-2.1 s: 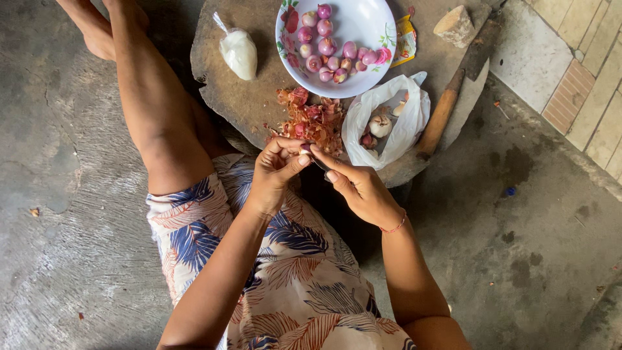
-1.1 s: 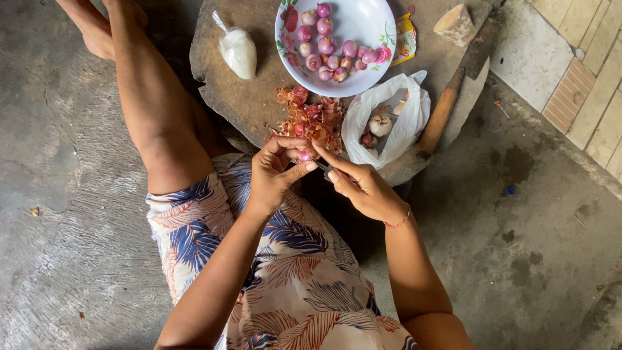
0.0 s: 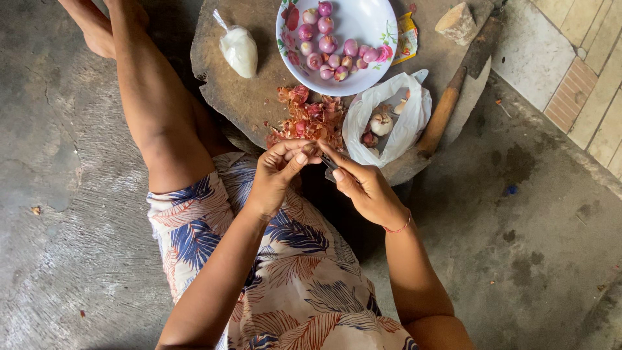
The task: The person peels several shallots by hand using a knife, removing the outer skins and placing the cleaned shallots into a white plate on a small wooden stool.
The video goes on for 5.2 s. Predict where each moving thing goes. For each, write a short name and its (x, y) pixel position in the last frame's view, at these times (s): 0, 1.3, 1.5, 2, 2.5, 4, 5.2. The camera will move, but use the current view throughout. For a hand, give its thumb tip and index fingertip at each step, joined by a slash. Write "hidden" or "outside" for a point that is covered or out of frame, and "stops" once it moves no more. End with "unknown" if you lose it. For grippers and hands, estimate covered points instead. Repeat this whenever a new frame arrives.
left hand: (305, 156)/(310, 146) (304, 153)/(305, 133) (305, 153)/(305, 132) (306, 155)/(302, 131) (306, 150)/(308, 132) (301, 150)/(299, 132) (306, 160)/(304, 148)
right hand: (333, 176)/(323, 143) (329, 173)/(318, 144) (329, 170)/(318, 143) (329, 171)/(318, 145) (337, 157)/(334, 130) (329, 169)/(320, 143) (326, 166)/(319, 141)

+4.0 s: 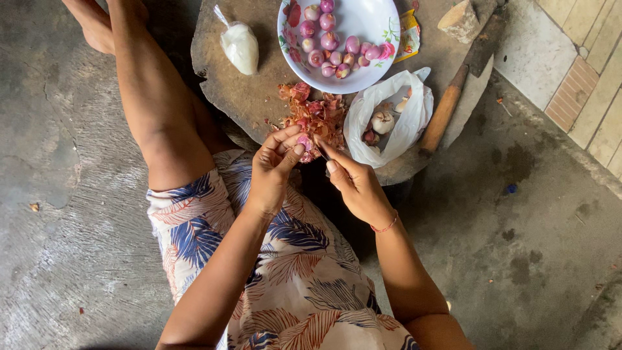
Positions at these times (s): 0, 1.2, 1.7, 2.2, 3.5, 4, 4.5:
small dark knife: (324, 154) (321, 160) (322, 160) (321, 162) (336, 159) (353, 164) (325, 163)
purple shallot: (305, 144) (307, 150) (309, 149) (312, 152) (315, 154) (320, 156) (309, 147)
left hand: (300, 149)/(298, 131) (305, 158)/(303, 147) (307, 157)/(306, 148) (305, 163)/(307, 152) (316, 165)/(313, 149) (317, 165)/(322, 150) (304, 155)/(306, 141)

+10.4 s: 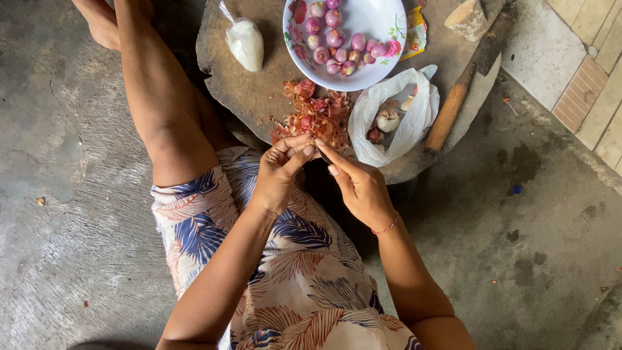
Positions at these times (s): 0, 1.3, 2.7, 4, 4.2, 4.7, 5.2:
small dark knife: (326, 158) (331, 156) (376, 124) (339, 148) (338, 147) (330, 137) (349, 138)
purple shallot: (311, 145) (319, 147) stops
left hand: (308, 150)/(309, 139) (309, 152)/(318, 139) (311, 145)/(327, 144) (322, 149)/(320, 136) (321, 149)/(320, 135) (322, 147)/(324, 139) (316, 150)/(324, 135)
right hand: (331, 165)/(321, 142) (332, 167)/(324, 135) (369, 115)/(362, 93) (343, 151)/(331, 133) (342, 151)/(332, 135) (337, 146)/(334, 125) (349, 149)/(347, 117)

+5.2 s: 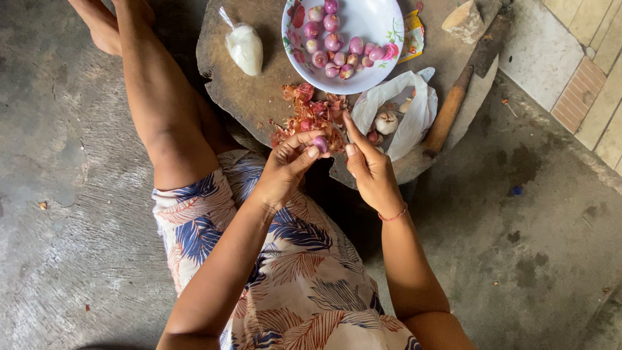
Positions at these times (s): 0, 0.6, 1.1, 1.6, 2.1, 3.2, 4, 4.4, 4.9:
small dark knife: (348, 139) (331, 154) (334, 151) (323, 160) (323, 156) (327, 155) (322, 152) (320, 152) (327, 144)
left hand: (315, 152)/(323, 137) (312, 147)/(315, 130) (307, 145)/(311, 126) (308, 146)/(314, 130) (309, 147)/(319, 136) (309, 149)/(320, 143) (312, 154)/(313, 146) (311, 154)/(310, 148) (309, 155)/(315, 154)
right hand: (348, 150)/(346, 119) (331, 163)/(328, 131) (337, 158)/(329, 131) (328, 170)/(325, 137) (331, 166)/(327, 131) (337, 165)/(330, 132) (333, 163)/(325, 137) (331, 161)/(322, 137) (339, 154)/(330, 130)

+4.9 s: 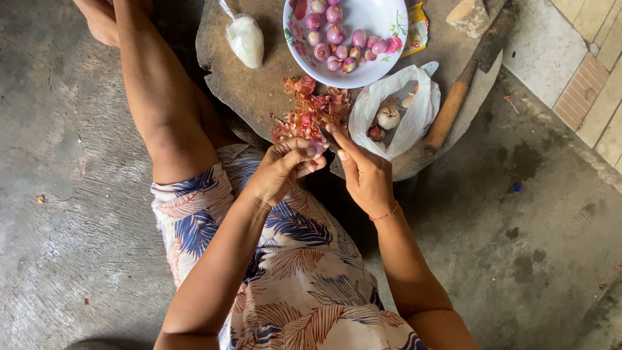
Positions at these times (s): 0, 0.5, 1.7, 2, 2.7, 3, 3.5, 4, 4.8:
small dark knife: (329, 140) (325, 153) (366, 94) (397, 95) (471, 98) (438, 109) (393, 124) (373, 104) (381, 125)
purple shallot: (316, 149) (317, 152) (340, 113) (373, 56) stops
unpeeled reddish shallot: (376, 132) (376, 132) (376, 132) (376, 132) (376, 132) (376, 132) (376, 132) (378, 118) (360, 127)
left hand: (310, 151)/(317, 149) (311, 153)/(317, 154) (344, 136)/(337, 105) outside outside (392, 160)/(400, 135) (367, 159)/(356, 137) (367, 163)/(345, 125) (352, 138)/(349, 123)
right hand: (341, 149)/(332, 126) (336, 164)/(325, 136) (350, 108)/(346, 104) (385, 52)/(402, 38) (444, 102)/(451, 89) (405, 123)/(406, 119) (379, 146)/(391, 134) (370, 125)/(376, 120) (357, 137)/(367, 107)

